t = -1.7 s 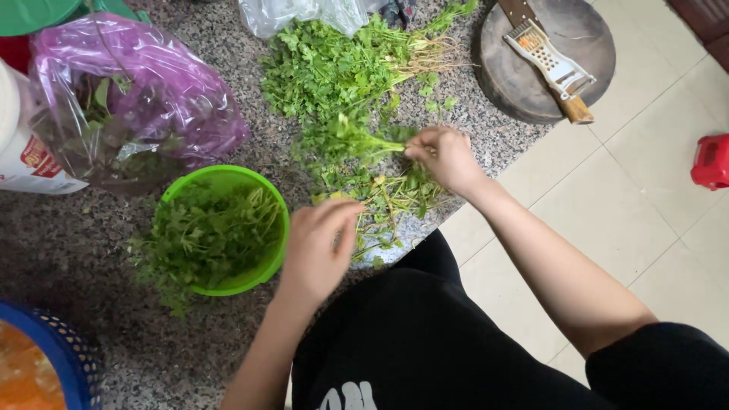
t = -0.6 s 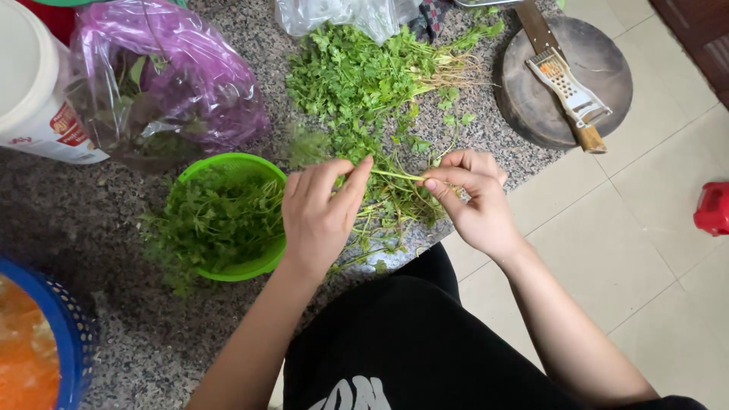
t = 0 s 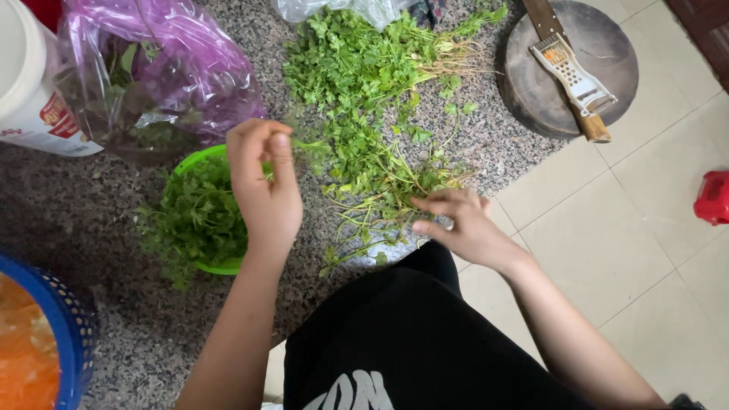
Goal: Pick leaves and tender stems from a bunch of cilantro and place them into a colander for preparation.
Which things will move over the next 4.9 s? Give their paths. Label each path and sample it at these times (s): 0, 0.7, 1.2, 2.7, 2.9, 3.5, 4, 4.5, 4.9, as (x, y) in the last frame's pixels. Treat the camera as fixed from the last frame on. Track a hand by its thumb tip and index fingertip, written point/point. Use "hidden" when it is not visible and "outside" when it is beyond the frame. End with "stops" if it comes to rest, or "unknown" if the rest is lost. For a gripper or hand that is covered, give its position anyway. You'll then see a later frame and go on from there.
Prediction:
leafy cilantro sprig: (376, 169) (367, 135) (369, 146) (360, 174) (365, 180) (355, 173) (373, 166) (360, 164) (371, 181)
left hand: (281, 133)/(285, 131) (342, 176)/(339, 168) (399, 202)/(400, 184) (392, 185)/(386, 171) (395, 190)/(387, 187) (392, 179)/(386, 176) (344, 127)/(342, 120) (397, 190)/(390, 162) (386, 193)/(363, 174)
right hand: (418, 223)/(412, 206) (427, 157)/(424, 158) (433, 158)/(436, 152) (455, 170)/(437, 165) (444, 170)/(429, 168) (417, 184)/(417, 174) (438, 172)/(435, 171) (424, 177)/(423, 174) (429, 171)/(432, 171)

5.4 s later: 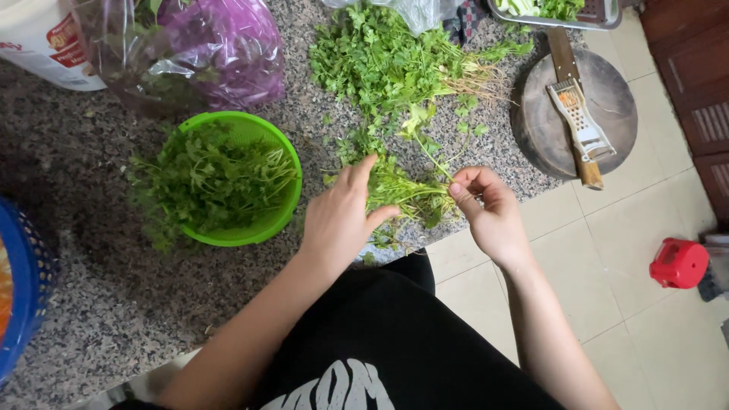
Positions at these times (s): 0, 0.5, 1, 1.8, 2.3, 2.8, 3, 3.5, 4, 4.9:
leafy cilantro sprig: (390, 184) (396, 190) (402, 200) (351, 157) (335, 189) (382, 190) (383, 197) (367, 165) (292, 151) (314, 191)
left hand: (395, 209)/(371, 159) (409, 199)/(413, 186) (408, 180)/(412, 170) (302, 118)/(310, 122) (324, 120)/(340, 124) (396, 176)/(398, 167) (398, 184)/(397, 176) (365, 158)/(369, 153) (276, 106)/(284, 109) (342, 161)/(342, 162)
right hand: (452, 187)/(454, 187) (442, 186)/(443, 184) (436, 174)/(437, 171) (509, 139)/(508, 136) (496, 145)/(495, 142) (503, 136)/(500, 133) (510, 135)/(510, 129) (508, 138)/(508, 134) (474, 169)/(486, 157) (430, 186)/(437, 183)

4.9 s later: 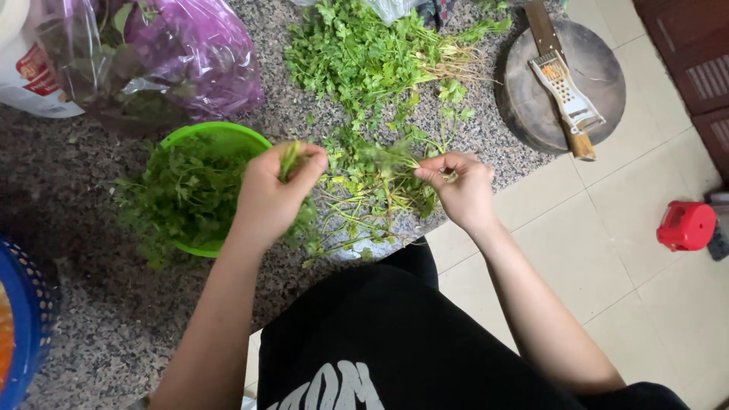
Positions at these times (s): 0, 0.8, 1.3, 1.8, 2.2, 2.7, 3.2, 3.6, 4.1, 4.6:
pile of cilantro stems and scraps: (378, 191) (378, 191) (378, 191) (378, 191) (378, 191) (378, 191) (383, 182) (387, 197) (435, 196) (435, 196)
leafy cilantro sprig: (296, 194) (371, 185) (376, 195) (354, 189) (315, 192) (225, 171) hidden hidden hidden hidden
left hand: (321, 160)/(322, 160) (379, 190)/(384, 168) (380, 198)/(385, 178) (373, 174)/(378, 164) (301, 147)/(312, 147) (219, 142)/(213, 140) (248, 161)/(219, 135) (320, 183)/(316, 165) (360, 223)/(363, 212) (369, 198)/(371, 186)
right hand: (418, 174)/(425, 170) (407, 183)/(402, 179) (393, 189)/(396, 184) (402, 174)/(404, 168) (433, 168)/(438, 158) (444, 165)/(448, 149) (401, 155)/(412, 132) (348, 222)/(342, 194) (415, 96)/(421, 82) (405, 166)/(394, 169)

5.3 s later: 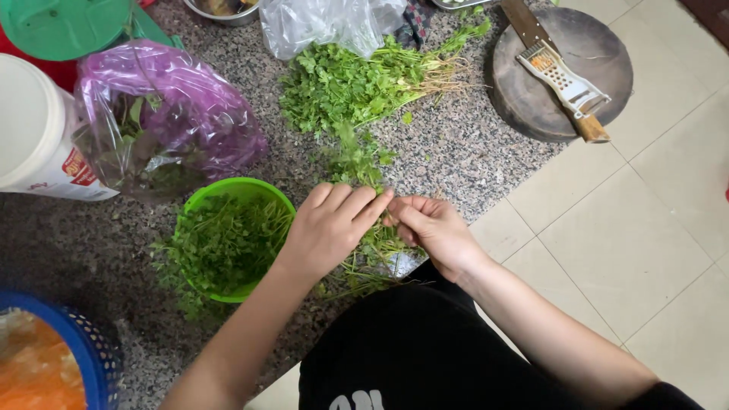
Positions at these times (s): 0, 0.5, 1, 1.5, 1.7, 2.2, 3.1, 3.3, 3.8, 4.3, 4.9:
bunch of cilantro with roots: (357, 84) (357, 84) (357, 84) (357, 84) (361, 95) (373, 123) (394, 115) stops
small cilantro sprig: (370, 177) (379, 210) (222, 196) (238, 226) hidden hidden hidden hidden hidden hidden hidden
small cilantro sprig: hidden hidden hidden hidden hidden hidden (451, 139) (437, 157) (393, 203) (390, 213) (266, 219)
left hand: (370, 216)/(387, 188) (378, 214)/(380, 201) (245, 201)/(248, 199) (259, 235)/(261, 219) (266, 237)/(261, 212) (308, 226)/(302, 202) (365, 242)/(365, 223) (385, 212)/(389, 202) (372, 186)/(383, 177) (392, 215)/(395, 211) (279, 207)/(276, 201)
right hand: (395, 203)/(389, 217) (386, 213)/(386, 216) (389, 202)/(390, 195) (411, 111)/(419, 90) (415, 128)/(415, 129) (451, 175)/(438, 157) (458, 130)/(456, 135) (439, 181)/(439, 182) (418, 195)/(412, 192) (402, 211)/(403, 204) (409, 167)/(407, 162)

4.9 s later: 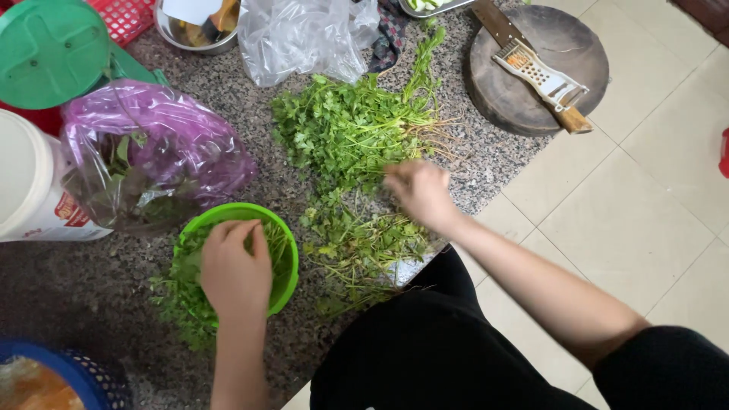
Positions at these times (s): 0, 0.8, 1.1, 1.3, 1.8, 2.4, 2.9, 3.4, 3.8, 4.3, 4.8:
leafy cilantro sprig: hidden (364, 112) (359, 130) (359, 138) (372, 118) (368, 135) (362, 157) (360, 174) (364, 187) (365, 201) (288, 187)
left hand: (260, 229)/(257, 223) (337, 236)/(335, 220) (385, 201)/(391, 187) (361, 192)/(376, 165) (338, 204)/(342, 182) (341, 207)/(354, 205) (338, 196)/(341, 186) (372, 205)/(382, 180) (373, 202)/(379, 181) (369, 211)/(375, 198) (239, 204)/(255, 196)
right hand: (385, 177)/(384, 172) (431, 117)/(435, 110) (410, 139)/(408, 126) (410, 145)/(407, 136) (439, 122)/(435, 118) (430, 138)/(426, 134) (411, 175)/(408, 173) (405, 198)/(401, 193) (408, 201)/(405, 190) (405, 205)/(396, 200) (361, 216)/(360, 167)

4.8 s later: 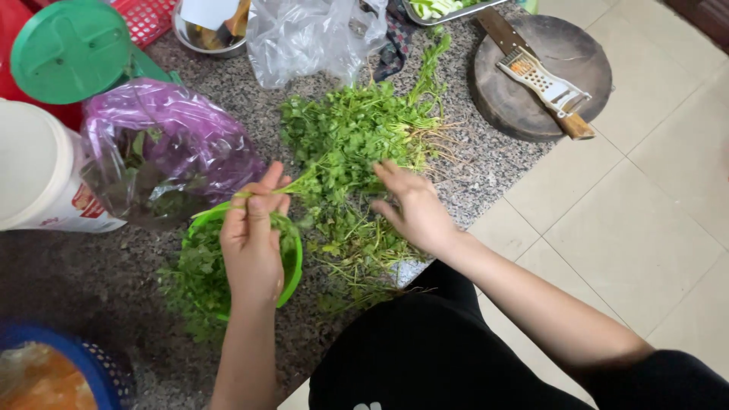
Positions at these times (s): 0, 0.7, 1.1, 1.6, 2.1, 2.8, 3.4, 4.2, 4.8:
leafy cilantro sprig: (305, 182) (160, 302) (222, 256) (251, 241) stops
leafy cilantro sprig: hidden hidden hidden hidden hidden (385, 97) (383, 114) (371, 179) (360, 190)
left hand: (259, 196)/(274, 189) (198, 232)/(210, 222) (273, 238)/(240, 216) (225, 239)/(210, 202) (326, 214)/(332, 197) (325, 212)/(329, 198) (362, 212)/(371, 192) (349, 192)/(346, 174) (357, 210)/(346, 192)
right hand: (373, 215)/(374, 167) (372, 192)/(363, 167) (401, 200)/(393, 181) (429, 124)/(426, 119) (432, 91)/(436, 94) (414, 87)/(393, 81) (443, 107)/(446, 102) (417, 171)/(418, 164) (404, 185)/(410, 179)

